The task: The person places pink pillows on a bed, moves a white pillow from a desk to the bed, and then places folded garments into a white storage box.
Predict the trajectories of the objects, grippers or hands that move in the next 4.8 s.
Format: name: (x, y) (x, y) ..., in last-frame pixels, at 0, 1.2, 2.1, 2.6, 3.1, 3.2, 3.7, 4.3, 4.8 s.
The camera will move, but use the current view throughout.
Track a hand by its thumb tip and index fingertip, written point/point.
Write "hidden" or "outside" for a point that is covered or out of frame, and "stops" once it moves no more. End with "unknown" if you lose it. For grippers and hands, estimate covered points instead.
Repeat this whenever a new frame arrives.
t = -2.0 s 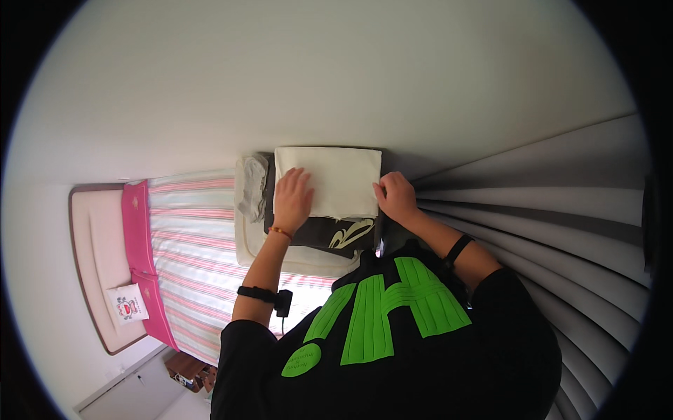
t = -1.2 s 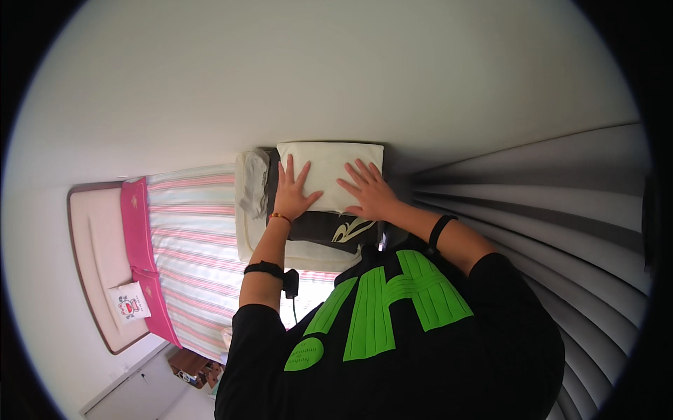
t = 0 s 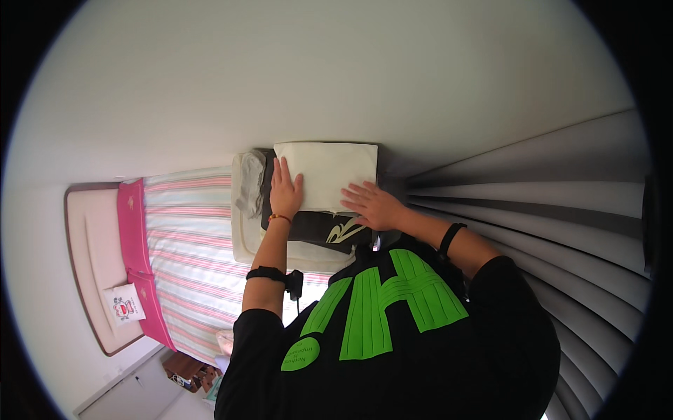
folded pink cloth: hidden (276, 393) (276, 393) (276, 393) (277, 386) (277, 387) (273, 401) (289, 393) (291, 400)
left hand: (300, 177)/(283, 160) (318, 326)/(317, 322) (360, 372)/(356, 369) (320, 382)/(318, 378) (290, 372)/(292, 369) (290, 372)/(291, 369) (280, 394)/(278, 391) (298, 384)/(295, 378) (311, 394)/(303, 386)
right hand: (358, 220)/(347, 197) (362, 242)/(356, 231) (327, 253)/(312, 241) (341, 255)/(329, 241) (343, 289)/(336, 278) (345, 294)/(339, 284) (287, 357)/(284, 350) (278, 376)/(284, 371) (288, 384)/(277, 378)

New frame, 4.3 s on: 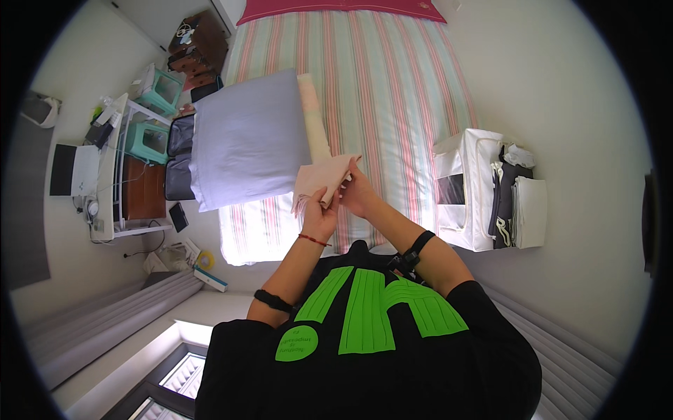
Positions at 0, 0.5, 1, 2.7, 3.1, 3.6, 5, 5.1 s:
folded pink cloth: (323, 178) (345, 185) (296, 197) (471, 197) (478, 226) (356, 201) (469, 250) (482, 251)
small mauve cloth: hidden hidden hidden (323, 184) (275, 144) stops
left hand: (325, 190)/(328, 185) (341, 216)/(352, 202) (285, 195)/(309, 171) (289, 176)/(312, 153) (184, 155)/(195, 138) (309, 189)/(317, 180) (438, 234)/(444, 218) (459, 229)/(463, 215)
right hand: (352, 161)/(336, 167) (354, 178)/(352, 159) (342, 190)/(328, 169) (549, 202)/(528, 173) (521, 223)/(509, 215) (389, 199)/(376, 200) (493, 257)/(485, 254) (500, 263)/(494, 259)

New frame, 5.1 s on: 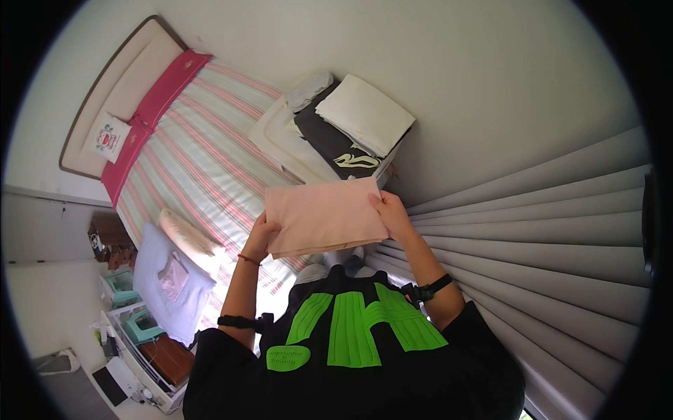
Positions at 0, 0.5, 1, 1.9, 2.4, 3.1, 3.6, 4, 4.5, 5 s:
folded pink cloth: (324, 216) (369, 148) (369, 116) (368, 121) (372, 113) (372, 113) (372, 113) (369, 117) stops
left hand: (278, 228)/(283, 208) (327, 131)/(339, 119) (335, 97)/(345, 90) (344, 84)/(339, 85) (366, 114)/(372, 95) (349, 121)/(359, 91) (355, 112)/(351, 89) (348, 80)/(344, 85) (344, 79)/(343, 83) (338, 92)/(334, 100)
right hand: (370, 198)/(363, 200) (414, 163)/(408, 164) (404, 135)/(400, 137) (410, 126)/(406, 134) (365, 122)/(372, 101) (374, 150)/(382, 121) (384, 140)/(397, 122) (414, 129)/(413, 135) (419, 128)/(414, 130) (418, 131)/(410, 138)

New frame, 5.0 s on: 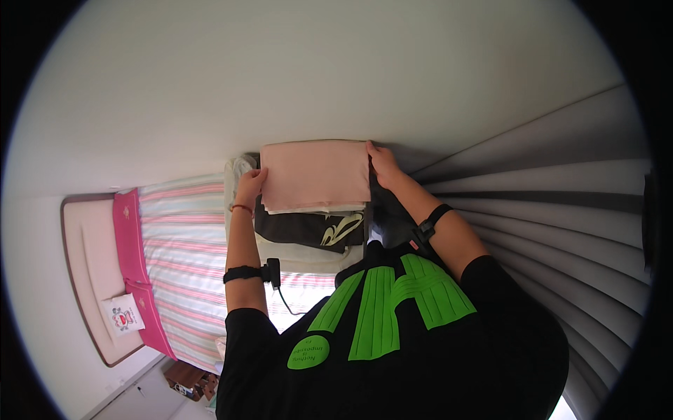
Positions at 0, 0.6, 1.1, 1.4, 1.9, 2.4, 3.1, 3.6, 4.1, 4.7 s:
left hand: (265, 167)/(268, 175) (269, 190)/(265, 198) (267, 190)/(264, 196) (266, 193)/(264, 196) (290, 213)/(295, 209) (348, 209)/(348, 207) (328, 208)/(328, 209) (270, 202)/(277, 199) (272, 193)/(270, 191) (315, 176)/(304, 150)
right hand: (368, 141)/(366, 155) (358, 178)/(364, 184) (359, 191)/(368, 198) (364, 198)/(372, 208) (353, 206)/(353, 205) (352, 202)/(352, 201) (357, 198)/(360, 198) (354, 203)/(356, 205) (367, 226)/(379, 228) (330, 191)/(320, 164)

